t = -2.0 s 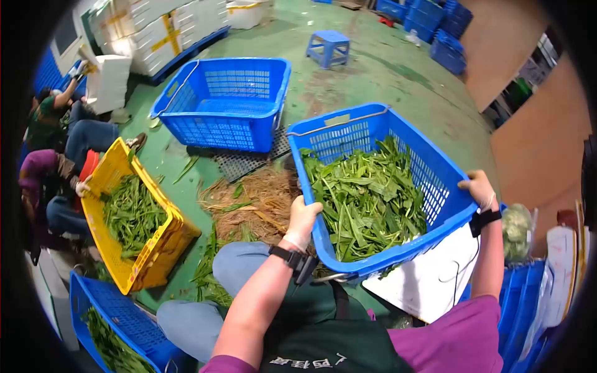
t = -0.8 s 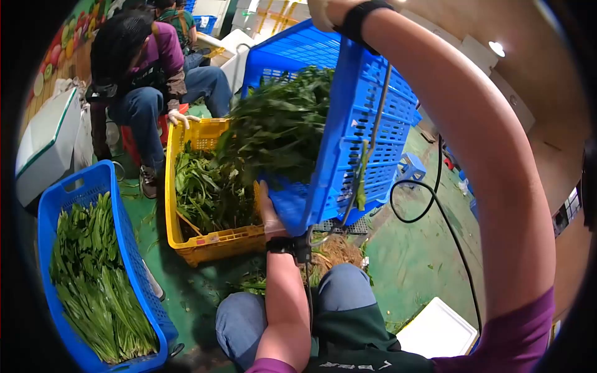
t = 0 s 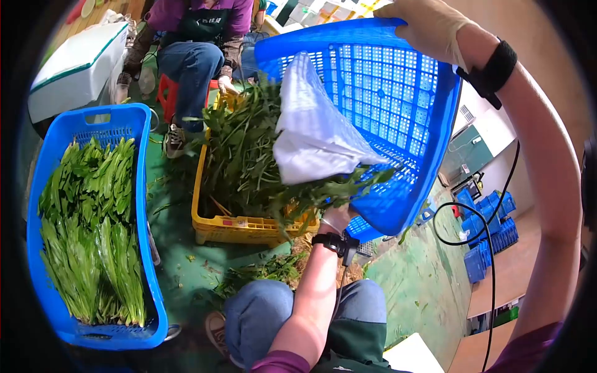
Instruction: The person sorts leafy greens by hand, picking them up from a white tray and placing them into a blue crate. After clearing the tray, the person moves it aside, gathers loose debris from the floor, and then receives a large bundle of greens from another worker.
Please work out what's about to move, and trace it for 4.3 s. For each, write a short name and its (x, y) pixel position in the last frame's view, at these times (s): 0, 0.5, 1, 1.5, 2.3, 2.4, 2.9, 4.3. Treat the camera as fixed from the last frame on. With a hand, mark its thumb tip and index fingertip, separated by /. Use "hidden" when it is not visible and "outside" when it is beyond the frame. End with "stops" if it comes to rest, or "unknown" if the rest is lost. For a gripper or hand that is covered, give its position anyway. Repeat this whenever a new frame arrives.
blue plastic crate: (368, 121) (393, 115) (427, 114) (436, 154) (534, 219) (527, 212) (440, 257) (440, 257)
heap of loose green leaves: (250, 154) (226, 135) stops
white liner sheet: (315, 131) (271, 163) stops
left hand: (354, 196)/(358, 185) (366, 179)/(365, 168) (385, 186)/(381, 171) (385, 225)/(377, 218) (453, 233)/(447, 214) (458, 223)/(454, 202) (417, 256)/(412, 254) (273, 299)/(265, 302)
right hand: (409, 28)/(390, 25) (441, 22)/(423, 16) (527, 71)/(502, 26) (543, 137)/(524, 106) (577, 217)/(582, 201) (570, 235)/(575, 221) (440, 323)/(443, 323) (436, 254)/(435, 258)

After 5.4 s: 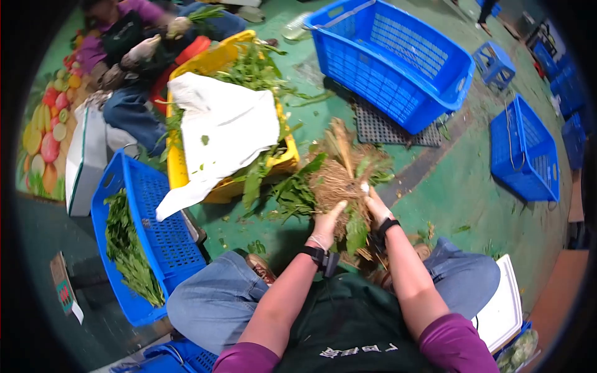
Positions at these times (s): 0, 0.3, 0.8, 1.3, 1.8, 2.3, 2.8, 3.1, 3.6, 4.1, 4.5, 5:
clump of brown roots and leaf scraps: (338, 182) (344, 135) (183, 53) (234, 121) stops
white foam tray: (499, 308) (499, 308) (499, 308) (499, 308) (499, 308) (474, 335) (519, 331) (512, 325) (516, 304) (475, 280) (481, 290) (549, 298)
left hand: (345, 203)/(341, 195) (341, 185)/(329, 159) (186, 104)/(158, 89) (323, 212)/(319, 203) (318, 260)/(315, 262) (323, 259)/(321, 258) (330, 260)/(329, 261) (327, 253)/(326, 252) (321, 255)/(321, 258) (332, 251)/(333, 253) (327, 246)/(326, 249) (329, 249)/(328, 249)
right hand: (360, 192)/(366, 186) (375, 158)/(363, 147) (207, 103)/(208, 90) (511, 152)/(505, 152) (478, 329)/(485, 327) (459, 372)/(467, 371) (508, 359)/(515, 359) (520, 331)/(524, 329) (508, 312)/(514, 312) (442, 317)/(459, 307) (473, 328)/(488, 315) (529, 324)/(545, 322)

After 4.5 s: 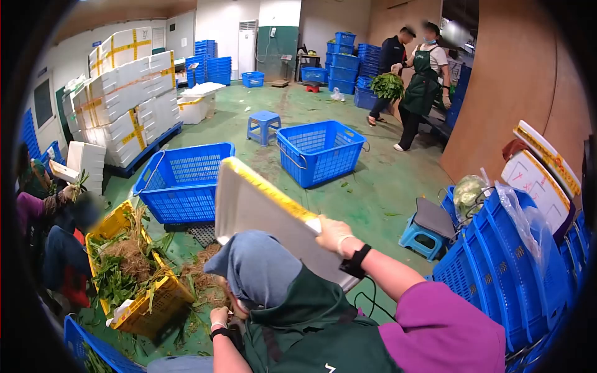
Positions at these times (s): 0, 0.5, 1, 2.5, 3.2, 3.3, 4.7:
white foam tray: (275, 219) (357, 168) (357, 158) (351, 198) (357, 214) (348, 221) (354, 205)
left hand: (226, 308)/(230, 311) (234, 312)/(235, 314) (234, 318)/(237, 320) (242, 318)/(242, 321) (239, 317)/(238, 315) (239, 317)/(239, 315) (143, 178)/(146, 174)
right hand: (321, 236)/(322, 223) (382, 186)/(390, 168) (374, 170)/(376, 157) (384, 210)/(378, 186) (371, 222)/(366, 202) (362, 231)/(357, 210) (375, 218)/(384, 204)

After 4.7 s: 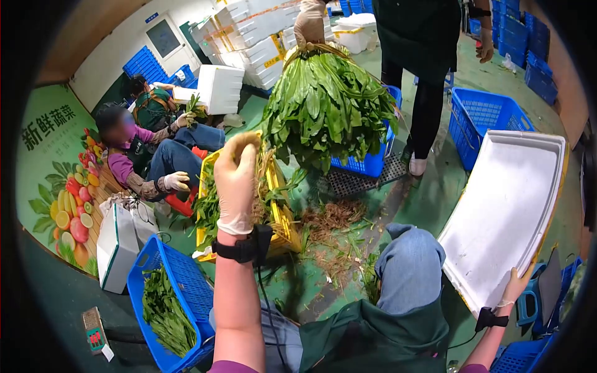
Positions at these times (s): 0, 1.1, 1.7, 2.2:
white foam tray: (504, 219) (496, 252) (502, 251) (490, 245)
large tied bundle of greens: (326, 107) (357, 137) (271, 274) (270, 314)
left hand: (255, 153)/(261, 144) (309, 92)/(297, 88) (192, 190)/(195, 178) (191, 248)/(194, 237)
right hand: (516, 270)/(532, 259) (533, 292)/(543, 268) (533, 289)/(546, 268) (530, 285)/(538, 260)

